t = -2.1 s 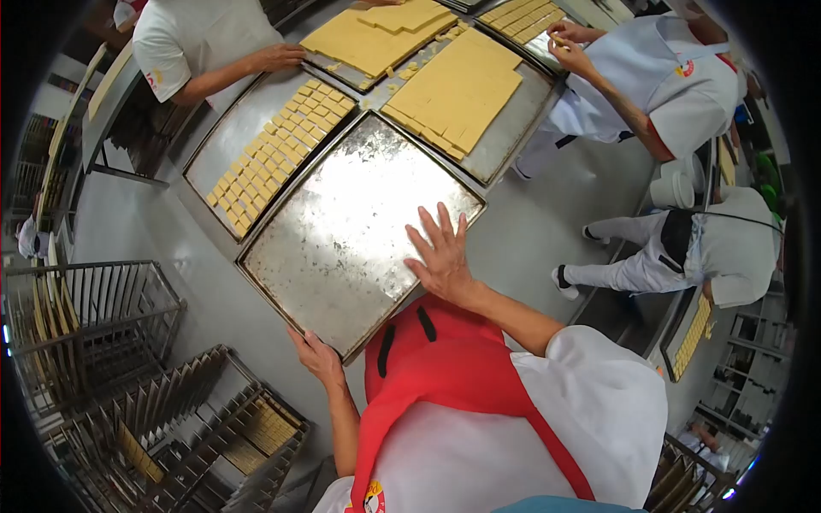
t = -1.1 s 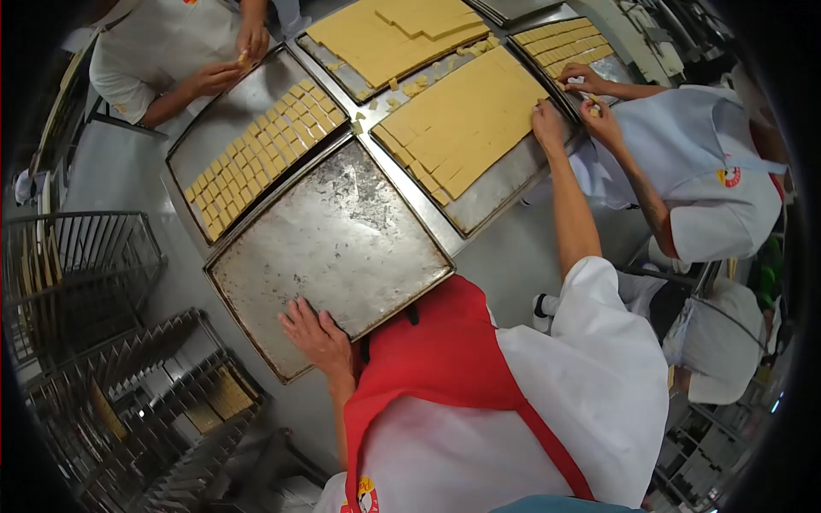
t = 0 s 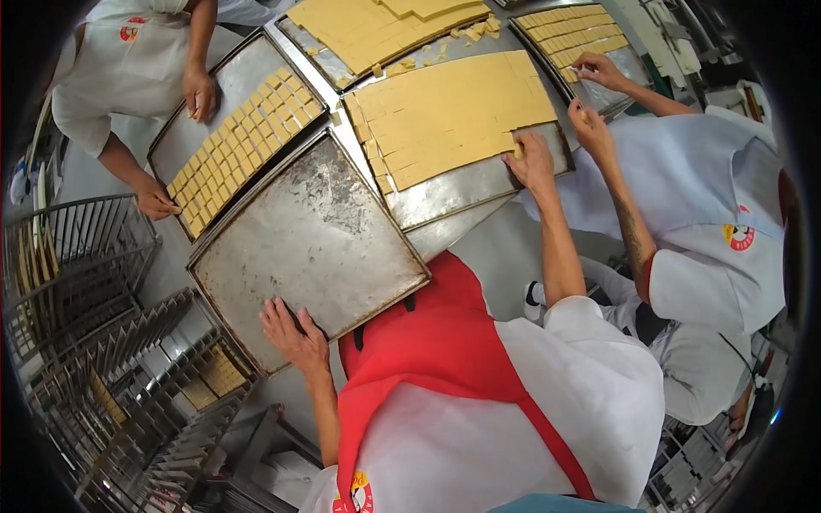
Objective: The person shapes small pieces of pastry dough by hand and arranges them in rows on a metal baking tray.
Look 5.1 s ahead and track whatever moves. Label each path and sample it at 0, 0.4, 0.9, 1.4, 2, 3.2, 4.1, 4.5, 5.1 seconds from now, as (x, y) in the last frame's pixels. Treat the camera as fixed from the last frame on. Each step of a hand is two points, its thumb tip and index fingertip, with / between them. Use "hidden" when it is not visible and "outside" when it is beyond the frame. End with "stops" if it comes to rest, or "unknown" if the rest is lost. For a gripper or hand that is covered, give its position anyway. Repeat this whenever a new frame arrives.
metal baking tray: (309, 251) (307, 255) (284, 272) (279, 281) stops
small dough piece: hidden hidden hidden hidden (245, 286) (201, 278) (200, 270) stops
small dough piece: hidden hidden hidden hidden hidden hidden hidden (254, 307) (238, 267)
short dough strip: (517, 146) (514, 151) (326, 237) (255, 306) (268, 332) (266, 332) (265, 333) hidden hidden
left hand: (300, 311)/(278, 299) (303, 309)/(279, 298) (263, 326)/(249, 314) (254, 329)/(227, 311) (253, 327)/(244, 316) (203, 292)/(202, 290) (204, 310)/(198, 302) (242, 318)/(237, 300) (220, 283)/(226, 280)
right hand: (505, 157)/(512, 133) (505, 161)/(514, 136) (318, 253)/(294, 224) (271, 315)/(241, 297) (244, 304)/(237, 278) (216, 276)/(208, 271) (253, 331)/(230, 313) (249, 326)/(235, 310) (228, 286)/(218, 273)

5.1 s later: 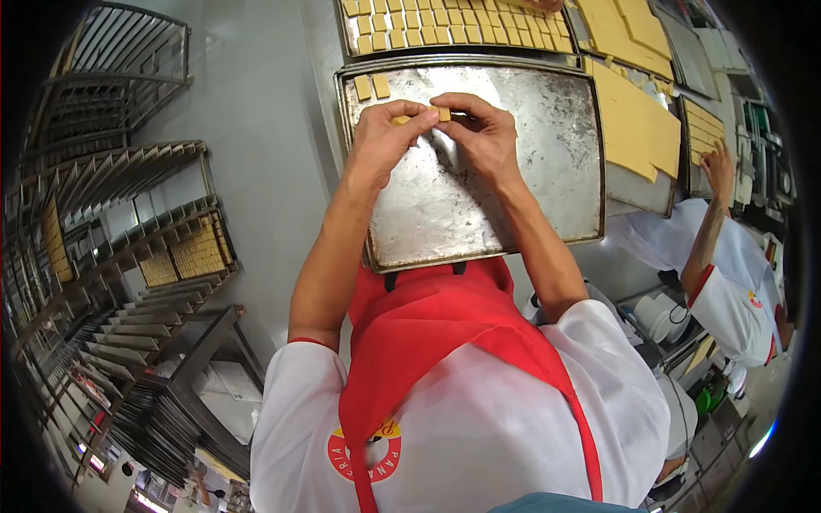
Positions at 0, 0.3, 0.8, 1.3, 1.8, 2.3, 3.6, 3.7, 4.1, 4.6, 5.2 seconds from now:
small dough piece: (402, 119) (407, 81) (401, 80) stops
small dough piece: (443, 114) (441, 86) (417, 79) stops
small dough piece: hidden hidden hidden (407, 105) (422, 89) (438, 73) (436, 82) stops
small dough piece: hidden hidden hidden hidden (450, 96) (462, 71) (454, 79) stops
left hand: (438, 114)/(432, 117) (414, 100)/(409, 90) (402, 98)/(403, 93) (414, 106)/(415, 82) (461, 113)/(436, 87) (440, 87)/(439, 75) (366, 160)/(349, 155) (364, 160)/(354, 160) (363, 172)/(343, 173) (480, 204)/(460, 179) (487, 207)/(468, 184)
right hand: (438, 125)/(436, 102) (443, 98)/(444, 75) (428, 95)/(422, 82) (434, 90)/(436, 79) (460, 94)/(458, 94) (470, 79)/(473, 69) (600, 154)/(604, 146) (599, 154)/(602, 146) (601, 149)/(601, 140) (633, 161)/(635, 157) (608, 172)/(619, 158)

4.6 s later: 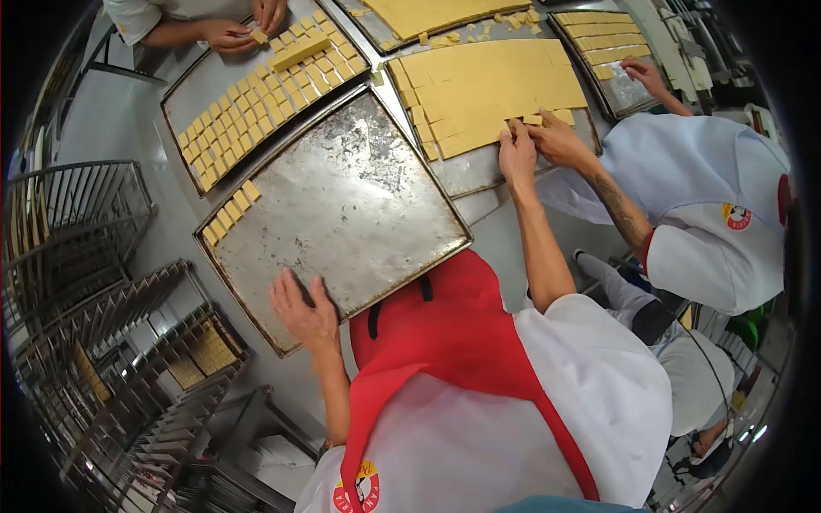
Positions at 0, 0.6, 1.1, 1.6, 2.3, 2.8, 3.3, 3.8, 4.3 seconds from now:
small dough piece: hidden hidden hidden hidden hidden hidden (290, 252) (277, 254) (260, 185)
small dough piece: hidden hidden hidden hidden hidden hidden (308, 240) (295, 239) (274, 177)
long dough strip: hidden (463, 147) (486, 143) (399, 198) (368, 238) (362, 257) (377, 245) stops
left hand: (314, 279)/(285, 269) (326, 277)/(298, 267) (325, 278)/(297, 267) (338, 260)/(305, 241) (384, 242)/(365, 219) (363, 225)/(351, 206) (298, 253)/(294, 236) (295, 242)/(297, 237) (269, 198)/(264, 193)
right hand: (502, 131)/(509, 121) (473, 162)/(477, 139) (480, 159)/(491, 137) (407, 216)/(403, 182) (394, 234)/(370, 206) (365, 244)/(333, 217) (316, 243)/(306, 222) (302, 245)/(290, 230) (284, 186)/(274, 173)

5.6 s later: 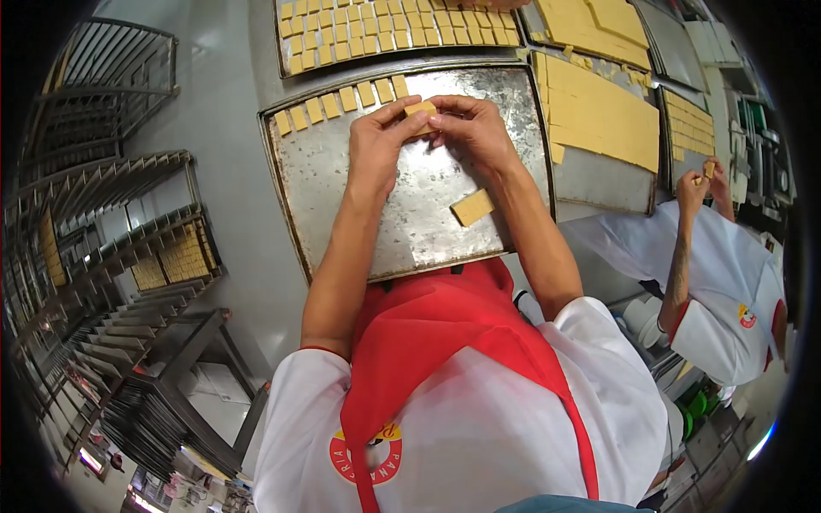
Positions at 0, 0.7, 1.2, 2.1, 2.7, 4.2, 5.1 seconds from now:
small dough piece: (414, 110) (421, 83) stops
small dough piece: (428, 109) (449, 86) (436, 82) stops
small dough piece: hidden hidden hidden (452, 110) (453, 77) stops
small dough piece: hidden hidden hidden hidden hidden (503, 191) (519, 124)
left hand: (422, 113)/(416, 98) (424, 95)/(418, 89) (421, 99)/(417, 98) (476, 119)/(468, 81) (458, 90)/(454, 80) (481, 224)/(472, 197) (516, 127)/(514, 124)
right hand: (429, 120)/(425, 106) (442, 99)/(443, 78) (445, 94)/(441, 82) (463, 97)/(457, 101) (477, 85)/(481, 76) (506, 206)/(502, 182) (523, 133)/(522, 114)

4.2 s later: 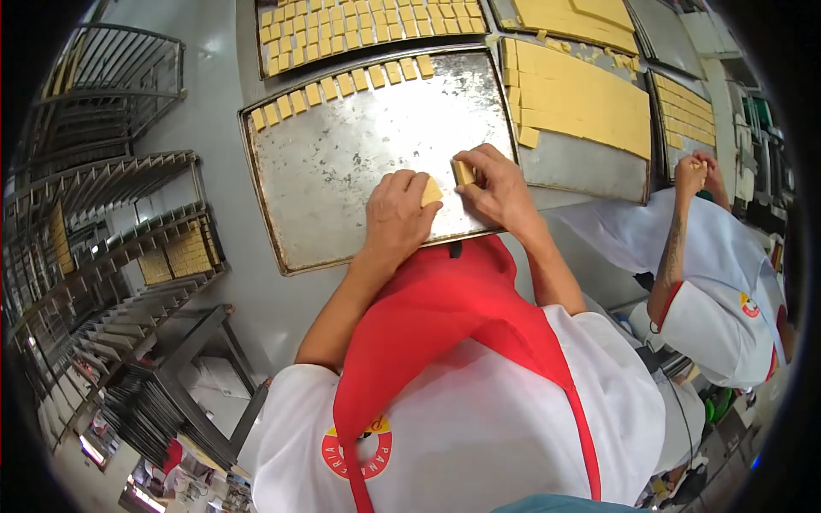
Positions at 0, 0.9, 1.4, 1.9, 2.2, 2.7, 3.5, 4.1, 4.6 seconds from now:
small dough piece: hidden (462, 104) (444, 65) stops
small dough piece: (463, 172) (474, 104) (462, 64) stops
small dough piece: hidden hidden hidden hidden hidden hidden (483, 122) (474, 60) (475, 61)
long dough strip: (430, 192) (428, 190) (428, 190) (428, 190) (424, 195) (497, 160) (519, 122) (550, 107) hidden
left hand: (439, 206)/(427, 179) (465, 105)/(466, 103) (449, 79)/(445, 74) (431, 96)/(425, 83) (389, 152)/(383, 144) (484, 143)/(479, 135) (517, 127)/(509, 126) (478, 75)/(477, 72) (507, 126)/(496, 126)
right hand: (464, 186)/(459, 162) (476, 111)/(472, 91) (468, 74)/(463, 60) (468, 87)/(467, 64) (433, 202)/(427, 176) (507, 165)/(508, 140) (521, 133)/(522, 113) (544, 114)/(549, 96) (511, 136)/(515, 103)

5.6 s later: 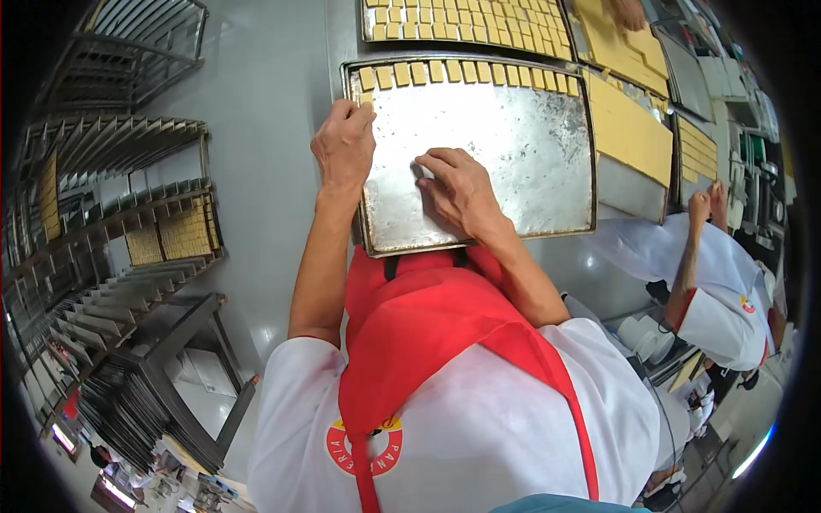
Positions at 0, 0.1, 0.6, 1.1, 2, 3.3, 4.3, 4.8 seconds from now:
small dough piece: hidden hidden (394, 138) (389, 122) (385, 103) stops
small dough piece: hidden hidden hidden (405, 119) (401, 99) stops
short dough strip: hidden hidden hidden hidden hidden (588, 157) (505, 145) (477, 163)
left hand: (371, 116)/(369, 113) (370, 118)/(368, 112) (410, 145)/(404, 103) (392, 132)/(384, 120) (379, 118)/(378, 110) (479, 139)/(474, 128) (500, 150)/(496, 143) (438, 179)/(423, 162)
right hand: (428, 183)/(421, 163) (426, 176)/(420, 157) (402, 125)/(398, 132) (411, 117)/(408, 115) (408, 114)/(404, 104) (582, 158)/(600, 146) (512, 160)/(513, 138) (477, 170)/(472, 140)

